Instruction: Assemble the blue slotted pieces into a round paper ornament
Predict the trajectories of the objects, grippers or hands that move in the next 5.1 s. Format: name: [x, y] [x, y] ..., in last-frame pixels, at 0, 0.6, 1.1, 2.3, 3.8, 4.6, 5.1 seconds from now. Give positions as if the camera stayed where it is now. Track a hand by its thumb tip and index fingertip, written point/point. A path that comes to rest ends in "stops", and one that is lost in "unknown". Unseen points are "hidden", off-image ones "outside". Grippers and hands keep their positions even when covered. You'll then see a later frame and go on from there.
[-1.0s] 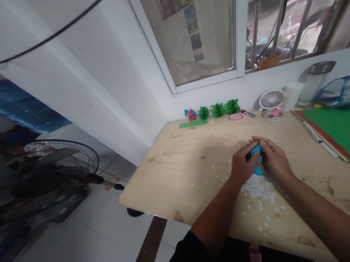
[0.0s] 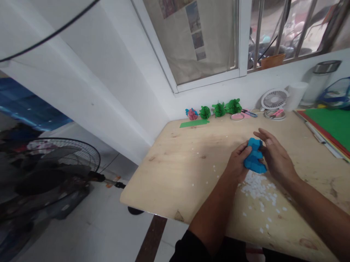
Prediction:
blue paper ornament: [254, 156] [252, 155] [252, 155] [254, 155] [252, 156] [241, 149] [240, 149]
left hand: [255, 148]/[256, 142] [250, 146]/[253, 143] [246, 144]/[250, 143] [255, 152]/[254, 144] [255, 153]/[252, 145] [246, 151]/[241, 141] [244, 151]/[240, 141]
right hand: [266, 139]/[258, 130] [261, 143]/[257, 130] [253, 145]/[250, 149] [251, 146]/[249, 146] [254, 144]/[250, 149] [251, 146]/[248, 146] [250, 147]/[247, 148]

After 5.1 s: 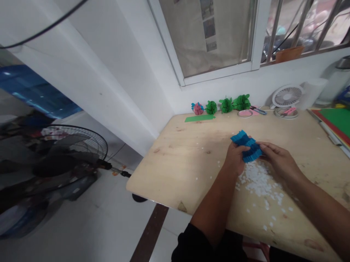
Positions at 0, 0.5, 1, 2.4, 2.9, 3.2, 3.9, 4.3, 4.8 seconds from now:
blue paper ornament: [247, 146] [247, 147] [249, 147] [252, 150] [251, 150] [252, 151] [253, 153] stops
left hand: [252, 149]/[248, 138] [251, 148]/[248, 139] [252, 148]/[250, 141] [255, 151]/[253, 143] [254, 151]/[252, 144] [256, 151]/[252, 145] [259, 153]/[255, 143] [264, 154]/[257, 148] [265, 154]/[260, 149]
right hand: [258, 145]/[254, 145] [259, 145]/[257, 143] [260, 147]/[259, 141] [258, 147]/[261, 141] [257, 147]/[260, 144] [256, 149]/[261, 146] [256, 150]/[258, 146] [259, 149]/[259, 147] [261, 148]/[264, 150]

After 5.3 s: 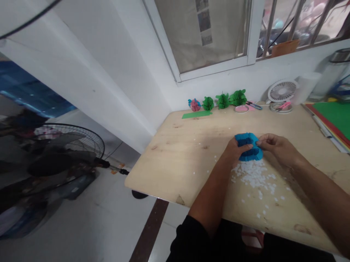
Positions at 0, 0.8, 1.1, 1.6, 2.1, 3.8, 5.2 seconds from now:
left hand: [258, 146]/[254, 141] [259, 146]/[254, 139] [257, 145]/[252, 137] [257, 146]/[251, 138] [256, 145]/[250, 137] [250, 153]/[248, 140] [248, 150]/[246, 143]

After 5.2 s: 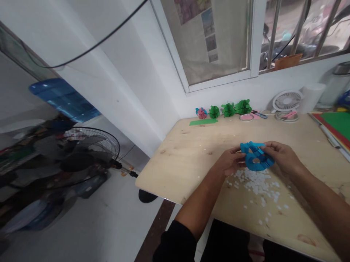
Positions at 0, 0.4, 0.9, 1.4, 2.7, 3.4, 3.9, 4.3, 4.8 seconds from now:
left hand: [249, 155]/[249, 150] [251, 154]/[249, 149] [253, 152]/[250, 149] [253, 151]/[247, 141] [247, 142]/[248, 142] [250, 143]/[249, 145] [249, 145]/[249, 142] [251, 147]/[249, 139] [253, 147]/[250, 139]

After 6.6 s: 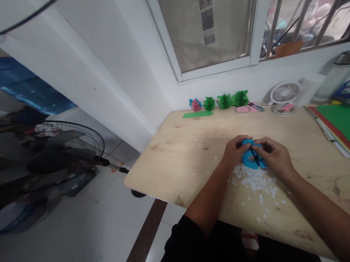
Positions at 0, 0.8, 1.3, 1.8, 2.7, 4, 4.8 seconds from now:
blue paper ornament: [253, 154] [249, 151] stops
left hand: [253, 145]/[252, 140] [246, 141]/[244, 138] [242, 138]/[241, 137] [240, 139]/[239, 136] [244, 143]/[242, 134] stops
right hand: [249, 147]/[254, 145] [250, 145]/[251, 141] [247, 148]/[250, 140] [245, 151]/[250, 141] [246, 150]/[248, 138] [248, 150]/[248, 139] [247, 152]/[244, 141]

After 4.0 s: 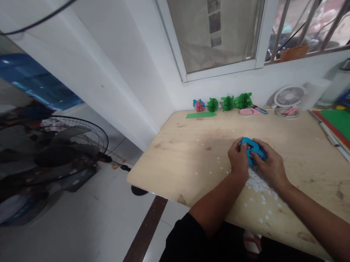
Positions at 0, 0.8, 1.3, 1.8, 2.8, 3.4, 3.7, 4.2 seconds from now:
blue paper ornament: [253, 150] [252, 151] [253, 150] [253, 150] [253, 146] [252, 142] [251, 149] [252, 147]
left hand: [246, 142]/[244, 138] [246, 143]/[245, 138] [245, 142]/[247, 137] [245, 142]/[247, 137] [248, 145]/[250, 133] [249, 149]/[251, 135] [250, 148]/[247, 135] [247, 146]/[248, 136]

